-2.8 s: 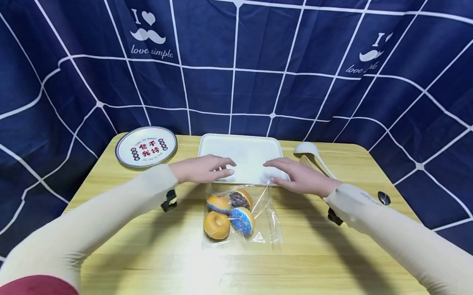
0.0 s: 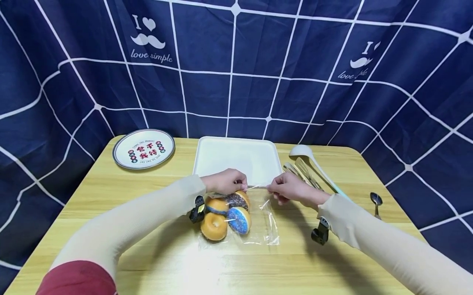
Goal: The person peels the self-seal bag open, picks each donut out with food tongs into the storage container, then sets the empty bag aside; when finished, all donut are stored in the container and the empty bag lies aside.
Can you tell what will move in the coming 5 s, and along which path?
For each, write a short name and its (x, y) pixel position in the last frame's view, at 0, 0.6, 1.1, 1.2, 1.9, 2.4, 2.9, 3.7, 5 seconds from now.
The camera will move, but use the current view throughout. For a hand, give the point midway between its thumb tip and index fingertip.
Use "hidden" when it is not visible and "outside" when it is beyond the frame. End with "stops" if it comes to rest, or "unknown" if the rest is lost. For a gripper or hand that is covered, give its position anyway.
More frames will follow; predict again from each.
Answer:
right hand: (278, 194) (282, 191) (277, 201) (278, 202) (284, 200) (284, 209) (292, 214) (290, 218) (291, 224)

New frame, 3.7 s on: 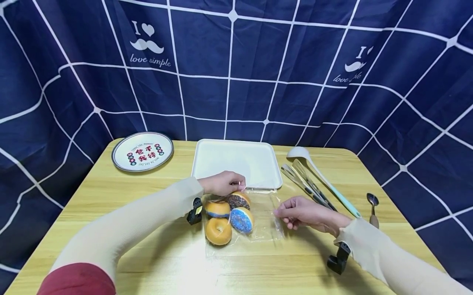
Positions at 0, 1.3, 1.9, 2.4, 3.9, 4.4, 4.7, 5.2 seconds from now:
left hand: (248, 191) (249, 192) (247, 193) (247, 193) (250, 195) (247, 189) (235, 186) (221, 198)
right hand: (288, 218) (288, 224) (291, 226) (291, 225) (304, 242) (296, 220) (284, 215) (275, 216)

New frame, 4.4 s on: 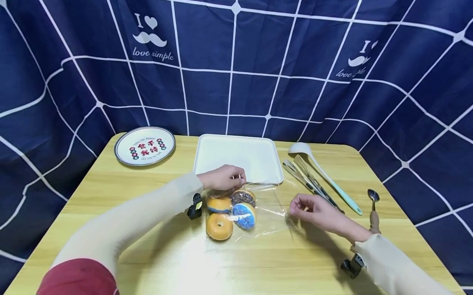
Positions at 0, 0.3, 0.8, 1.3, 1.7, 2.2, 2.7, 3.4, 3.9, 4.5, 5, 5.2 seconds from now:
clear self-seal plastic bag: (248, 214) (247, 213) (244, 212) (244, 213) (245, 214) (245, 216) (246, 217) (245, 218) (246, 218) (241, 210) (237, 208) (237, 208)
plain golden donut: (220, 226) (218, 226) (221, 228) (221, 228) (221, 228) (221, 228) (221, 228) (221, 228) (224, 233) (216, 219) (212, 215) (211, 215)
left hand: (249, 185) (237, 181) (223, 193) (217, 196) (216, 201) (215, 204) (216, 205) (215, 207) (215, 207) (211, 190) (212, 187) (212, 186)
right hand: (298, 215) (286, 210) (277, 211) (276, 212) (277, 212) (277, 212) (277, 214) (278, 214) (277, 214) (275, 216) stops

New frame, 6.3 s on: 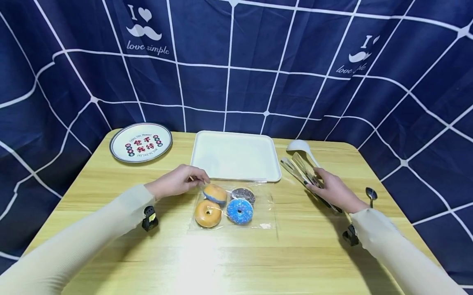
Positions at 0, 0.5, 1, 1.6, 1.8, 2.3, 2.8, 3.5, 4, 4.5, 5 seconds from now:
metal food tongs: (309, 180) (309, 179) (315, 177) (308, 194) (301, 197) (283, 197) (280, 197) (308, 201) (325, 182) (293, 153) (254, 150)
chocolate sprinkle donut: (242, 196) (242, 196) (242, 196) (242, 196) (242, 196) (242, 196) (241, 193) (267, 197) (281, 163) (255, 131) (224, 135)
right hand: (317, 177) (316, 178) (324, 179) (318, 197) (312, 199) (294, 199) (292, 198) (321, 203) (331, 183) (297, 152) (260, 150)

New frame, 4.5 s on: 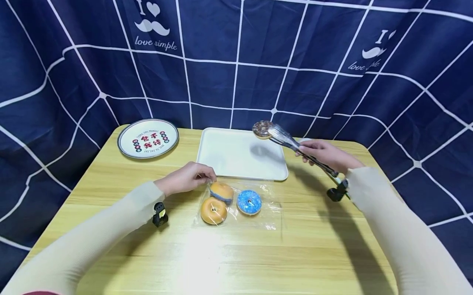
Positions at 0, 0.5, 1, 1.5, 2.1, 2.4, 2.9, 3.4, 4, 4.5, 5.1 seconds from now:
metal food tongs: (302, 152) (261, 148) (251, 149) (255, 150) (272, 142) (293, 149) (333, 188) (318, 207) (297, 205) (295, 207) (325, 206)
chocolate sprinkle donut: (263, 129) (231, 133) (220, 136) stops
blue sprinkle donut: (249, 202) (249, 202) (249, 202) (249, 202) (249, 202) (249, 202) (249, 202) (249, 202) (244, 203) (244, 205) (271, 202)
right hand: (306, 151) (267, 148) (256, 149) (259, 148) (274, 141) (295, 150) (338, 192) (323, 212) (303, 211) (301, 211) (330, 208)

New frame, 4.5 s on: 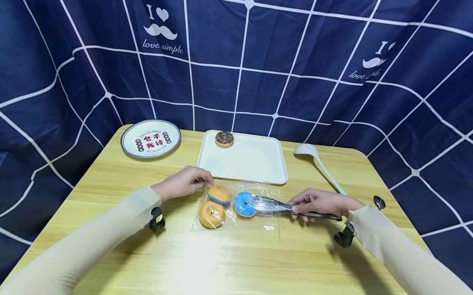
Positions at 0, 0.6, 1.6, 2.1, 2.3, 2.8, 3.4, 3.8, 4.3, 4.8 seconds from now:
metal food tongs: (294, 210) (324, 210) (305, 168) (290, 163) (289, 165) (293, 161) (312, 166) (325, 193) (298, 200) (269, 199)
blue sprinkle donut: (245, 204) (270, 201) (270, 145) (257, 143) stops
right hand: (300, 214) (328, 212) (308, 167) (290, 161) (289, 161) (293, 159) (317, 167) (333, 196) (305, 202) (279, 201)

